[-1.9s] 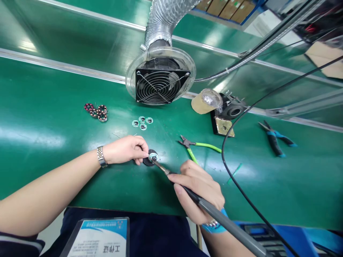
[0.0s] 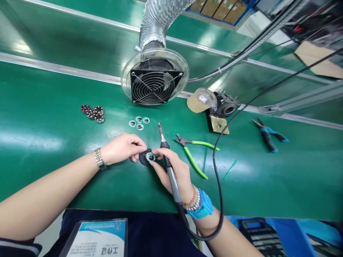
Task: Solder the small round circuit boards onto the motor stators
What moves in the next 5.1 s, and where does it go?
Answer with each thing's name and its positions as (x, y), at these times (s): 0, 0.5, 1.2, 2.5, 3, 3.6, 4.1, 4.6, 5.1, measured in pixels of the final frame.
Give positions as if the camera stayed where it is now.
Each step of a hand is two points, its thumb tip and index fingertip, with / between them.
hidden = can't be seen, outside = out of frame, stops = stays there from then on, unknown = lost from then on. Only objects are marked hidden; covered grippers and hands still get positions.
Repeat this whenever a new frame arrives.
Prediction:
soldering iron with grey handle: (170, 170) (170, 171) (168, 167) (194, 188) (202, 196) (200, 194) (200, 192) (199, 192) (202, 193)
right hand: (154, 163)/(156, 151) (154, 162)/(156, 151) (157, 157)/(151, 149) (174, 174)/(174, 158) (175, 180)/(165, 175) (174, 179)/(163, 176) (175, 176)/(164, 173) (174, 177)/(164, 172) (176, 179)/(168, 172)

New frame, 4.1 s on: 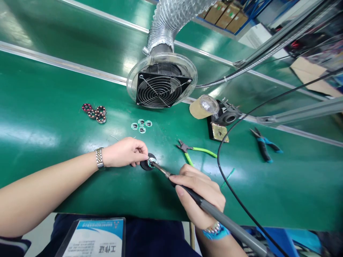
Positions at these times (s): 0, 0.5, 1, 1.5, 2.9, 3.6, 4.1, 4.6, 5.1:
soldering iron with grey handle: (205, 205) (204, 204) (207, 206) (210, 196) (214, 206) (210, 203) (211, 204) (207, 192) (169, 176)
left hand: (150, 159)/(145, 160) (150, 158)/(145, 159) (150, 158)/(146, 160) (150, 155)/(147, 156) (128, 139)/(127, 143) (142, 156)/(140, 159) (140, 152)/(139, 157) (152, 154)/(150, 155) (153, 155)/(150, 156)
right hand: (178, 186)/(168, 182) (177, 186)/(168, 180) (180, 188)/(172, 181) (190, 179)/(189, 166) (187, 189)/(195, 171) (182, 185)/(177, 182) (183, 186)/(178, 182) (186, 174)/(190, 165) (153, 168)/(157, 155)

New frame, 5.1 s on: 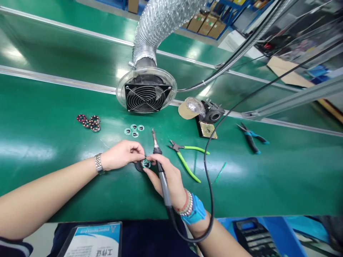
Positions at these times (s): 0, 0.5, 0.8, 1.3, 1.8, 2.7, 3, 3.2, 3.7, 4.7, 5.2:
soldering iron with grey handle: (162, 175) (162, 173) (167, 178) (166, 179) (165, 180) (166, 181) (169, 180) (164, 177) (167, 173) (186, 210) (185, 211)
left hand: (146, 157)/(144, 159) (146, 159)/(145, 161) (147, 159)/(146, 160) (146, 161)/(144, 162) (147, 159)/(143, 162) (145, 159)/(142, 162) (144, 160)/(142, 164) stops
right hand: (148, 169)/(149, 157) (147, 168)/(150, 155) (151, 168)/(153, 157) (152, 168)/(152, 159) (151, 169)/(150, 161) (152, 170)/(150, 162) (154, 169)/(153, 161) (148, 171)/(151, 158) (151, 168)/(154, 154) (166, 192)/(157, 183) (166, 193)/(157, 184)

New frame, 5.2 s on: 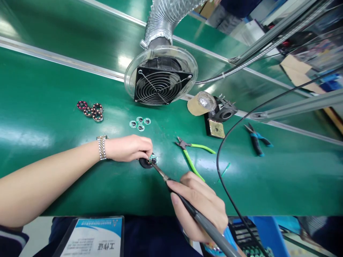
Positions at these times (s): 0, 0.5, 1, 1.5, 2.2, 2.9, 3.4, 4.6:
soldering iron with grey handle: (199, 217) (182, 179) (172, 171) (172, 178) (172, 179) (218, 188) (214, 187) (214, 137)
left hand: (150, 157)/(147, 162) (150, 156)/(148, 161) (143, 165)/(143, 162) (153, 160)/(149, 164) (150, 158)/(147, 162) (147, 159)/(144, 165) (147, 159)/(144, 164) (140, 156)/(140, 154)
right hand: (175, 194)/(167, 185) (162, 169)/(163, 157) (154, 165)/(157, 151) (159, 165)/(153, 157) (158, 166)/(155, 159) (185, 177)/(180, 173) (182, 177)/(176, 174) (203, 123)/(203, 117)

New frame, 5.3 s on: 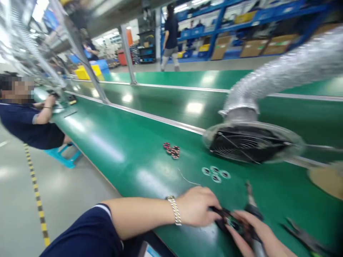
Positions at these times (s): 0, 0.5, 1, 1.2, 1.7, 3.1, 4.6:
stator with round green circuit board: (232, 223) (238, 226) (248, 231) (253, 228) (254, 231) (253, 227) (190, 113)
left hand: (222, 221)/(219, 212) (233, 219)/(234, 214) (233, 227)/(230, 211) (237, 223)/(236, 218) (233, 220)/(233, 219) (232, 225)/(235, 217) (186, 119)/(183, 112)

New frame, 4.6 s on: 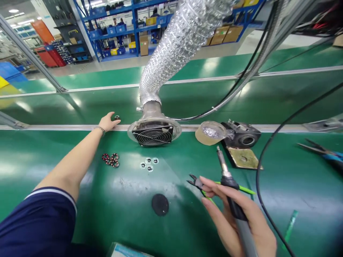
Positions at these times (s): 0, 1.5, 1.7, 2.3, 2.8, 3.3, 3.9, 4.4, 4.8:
soldering iron with grey handle: (240, 220) (201, 218) (196, 216) (186, 216) (195, 219) (223, 216) (226, 199) (226, 212) (227, 229)
stator with round green circuit board: (117, 118) (91, 134) stops
copper-wound motor stator: (115, 164) (155, 208) (157, 208) (157, 213) (161, 215) (159, 212) (157, 209) (154, 208) (153, 201)
green-handled cutters: (213, 191) (213, 191) (213, 191) (213, 191) (213, 191) (213, 191) (210, 192) (211, 200) (206, 208)
left hand: (120, 122)/(116, 116) (161, 217)/(155, 207) (162, 219)/(156, 206) (162, 220)/(156, 207) (166, 229)/(161, 211) (166, 231)/(159, 209) (164, 226)/(160, 206) (160, 224)/(155, 202) (156, 218)/(153, 197)
right hand: (204, 200)/(213, 185) (174, 204)/(182, 192) (170, 209)/(177, 190) (164, 214)/(169, 194) (168, 211)/(174, 192) (190, 198)/(203, 186) (202, 206)/(212, 182) (211, 207)/(207, 196) (205, 215)/(203, 204)

